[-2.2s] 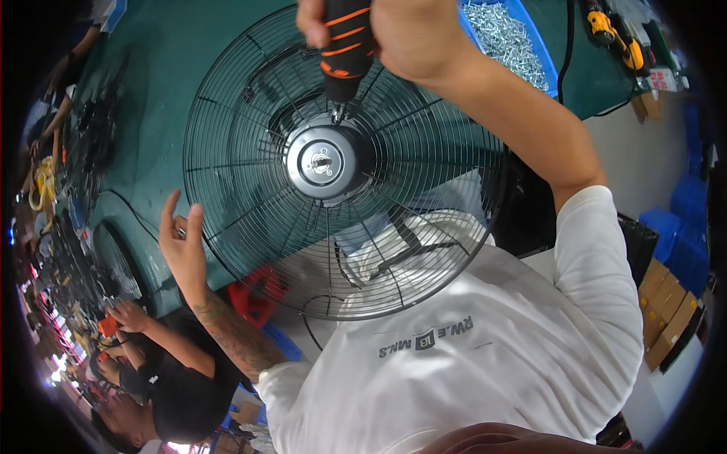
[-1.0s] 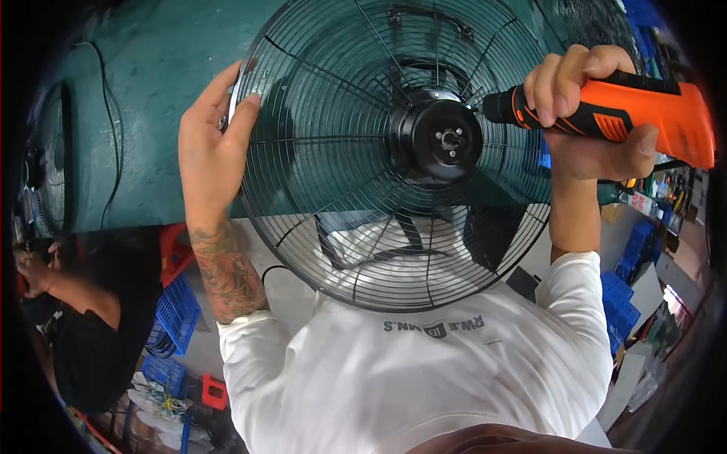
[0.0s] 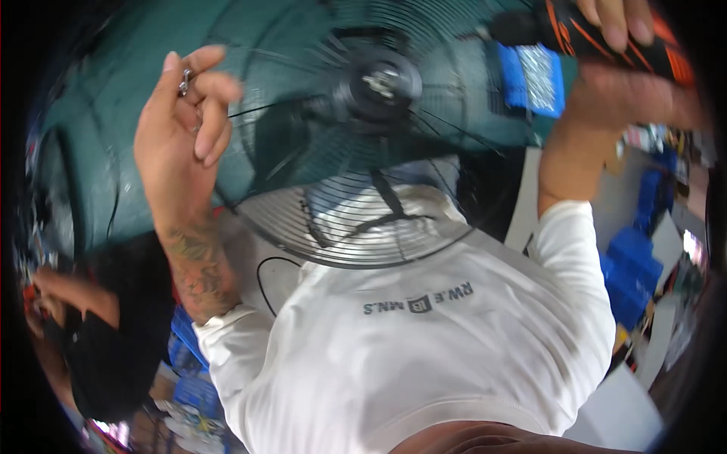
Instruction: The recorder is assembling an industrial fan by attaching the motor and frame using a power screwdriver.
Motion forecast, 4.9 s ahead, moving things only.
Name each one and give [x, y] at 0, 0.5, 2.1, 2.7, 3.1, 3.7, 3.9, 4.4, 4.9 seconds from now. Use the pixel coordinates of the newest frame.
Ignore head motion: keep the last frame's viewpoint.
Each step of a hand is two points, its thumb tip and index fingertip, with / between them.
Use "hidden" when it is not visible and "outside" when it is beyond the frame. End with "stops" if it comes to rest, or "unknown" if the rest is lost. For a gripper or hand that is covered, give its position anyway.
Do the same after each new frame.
orange and black power screwdriver: [602, 34] [552, 80] [540, 78] [458, 13] outside outside outside outside outside
small bunch of silver screws: [185, 82] [376, 111] [346, 132] hidden hidden hidden hidden hidden hidden
left hand: [172, 64]/[219, 57] [404, 118]/[410, 124] [360, 139]/[351, 125] [322, 121]/[281, 65] [204, 96]/[202, 76] [206, 91]/[203, 71] [207, 90]/[203, 69] [204, 84]/[207, 67] [148, 139]/[155, 106]

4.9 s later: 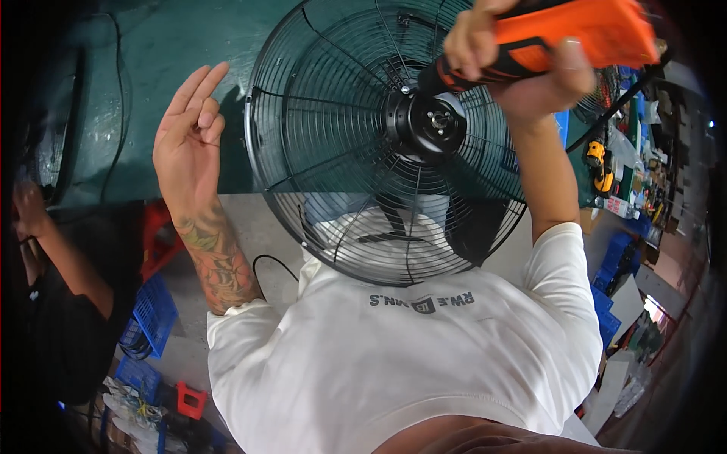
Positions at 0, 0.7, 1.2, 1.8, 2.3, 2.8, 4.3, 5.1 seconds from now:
orange and black power screwdriver: [534, 40] [610, 203] [602, 212] [606, 207] [591, 225] [585, 250] [511, 166] [584, 274]
small bunch of silver screws: hidden hidden [343, 127] [374, 152] [426, 192] [423, 186] hidden [435, 207]
left hand: [194, 99]/[207, 66] [411, 187]/[431, 173] [343, 96]/[380, 71] [401, 118]/[419, 134] [429, 202]/[425, 190] [426, 196]/[422, 183] [364, 169]/[366, 174] [440, 217]/[442, 201]
right hand: [610, 57]/outside [651, 255]/[645, 200] [638, 253]/[631, 202] [647, 242]/[635, 185] [657, 260]/[662, 210] [646, 281]/[647, 197] [559, 220]/[473, 100] [626, 351]/[637, 319]

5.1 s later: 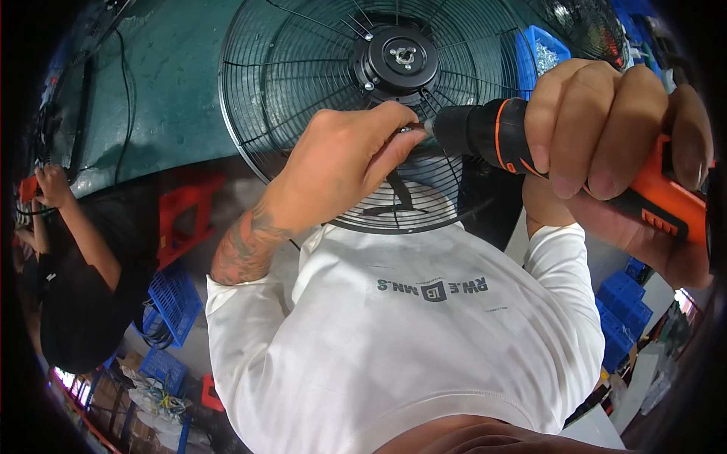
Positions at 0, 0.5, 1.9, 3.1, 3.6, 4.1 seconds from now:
orange and black power screwdriver: [591, 153] [575, 92] [535, 67] outside stops
small bunch of silver screws: [406, 129] hidden hidden hidden [274, 50] hidden
left hand: [413, 140]/[413, 123] [392, 127]/[391, 100] [237, 26]/[280, 5] [272, 27]/[308, 23] [275, 30]/[309, 25] [267, 31]/[300, 27]
right hand: [679, 290]/[689, 180] [689, 140]/[615, 30] [593, 162]/[499, 54] outside outside outside

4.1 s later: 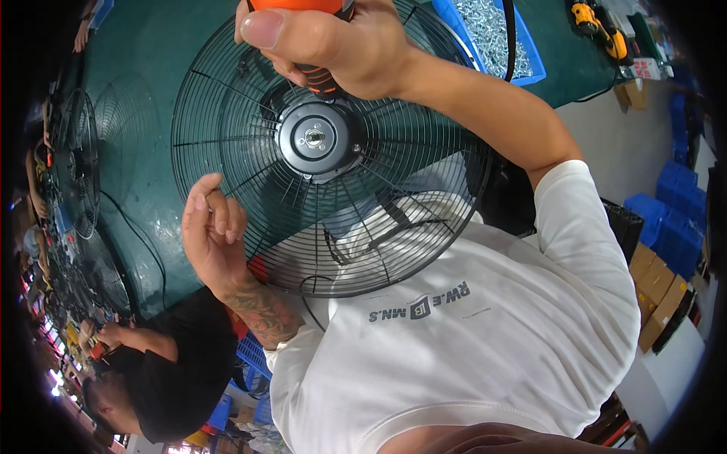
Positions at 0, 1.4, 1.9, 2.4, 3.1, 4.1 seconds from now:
orange and black power screwdriver: [309, 23] [257, 33] [225, 48] hidden [552, 51] [552, 51]
black wire fan grille with motor: [317, 138] [317, 138] [317, 138] [317, 138] [315, 135] [64, 127]
left hand: [197, 197]/[217, 171] [197, 202]/[214, 172] [197, 198]/[215, 166] [490, 53]/[484, 48] [234, 229]/[240, 221] [72, 173]/[72, 166]
right hand: [251, 35]/[269, 41] [248, 113]/[252, 91] [246, 114]/[240, 74] unknown

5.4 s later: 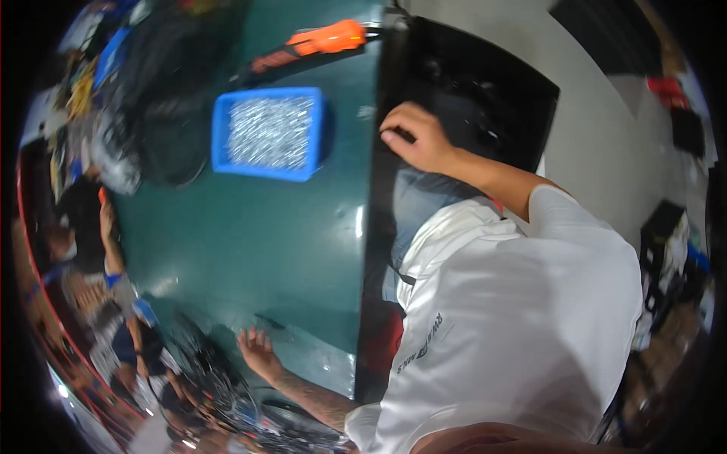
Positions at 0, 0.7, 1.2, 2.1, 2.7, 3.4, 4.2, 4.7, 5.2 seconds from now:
black fan motor with handle bracket: hidden hidden hidden [476, 190] [306, 322] [306, 313] [287, 313] stops
left hand: [235, 340]/[236, 335] [402, 221]/[381, 190] [420, 216]/[403, 191] [432, 195]/[392, 165] [332, 292]/[294, 320] [358, 294]/[308, 314] [331, 296]/[293, 319] stops
right hand: [391, 133]/[390, 129] [437, 89]/[443, 89] [429, 93]/[434, 92] [500, 157]/[508, 144] [315, 304]/[274, 297] [341, 303]/[285, 306] [191, 62]/[227, 50] [195, 55]/[226, 44] [166, 64]/[185, 50]

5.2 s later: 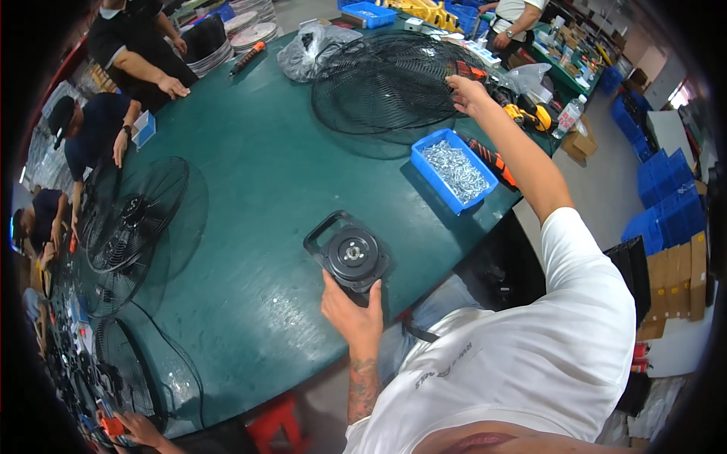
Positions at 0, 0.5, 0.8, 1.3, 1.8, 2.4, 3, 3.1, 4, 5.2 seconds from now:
orange and black power screwdriver: [494, 162] [494, 162] [494, 162] [494, 162] [494, 162] [494, 162] [494, 162] [494, 162] [493, 146] [493, 145]
black wire fan grille: [389, 82] [358, 70] [329, 125] [353, 255] [352, 258] [353, 266] [348, 274] [364, 256] [382, 249] [382, 249]
left hand: [377, 284]/[324, 271] [375, 285]/[317, 273] [308, 296]/[273, 273] [290, 365]/[283, 327] [292, 356]/[287, 325] [255, 352]/[271, 324] [240, 351]/[255, 329] [235, 355]/[245, 330] [454, 187]/[456, 169] [473, 159]/[467, 164]
right hand: [445, 79]/[452, 87] [380, 38]/[385, 47] [388, 156]/[365, 131] [481, 226]/[478, 161] [450, 209]/[435, 186] [460, 242]/[447, 212] [460, 255]/[453, 220] [482, 231]/[458, 222] [518, 141]/[505, 152] [521, 140]/[506, 149]

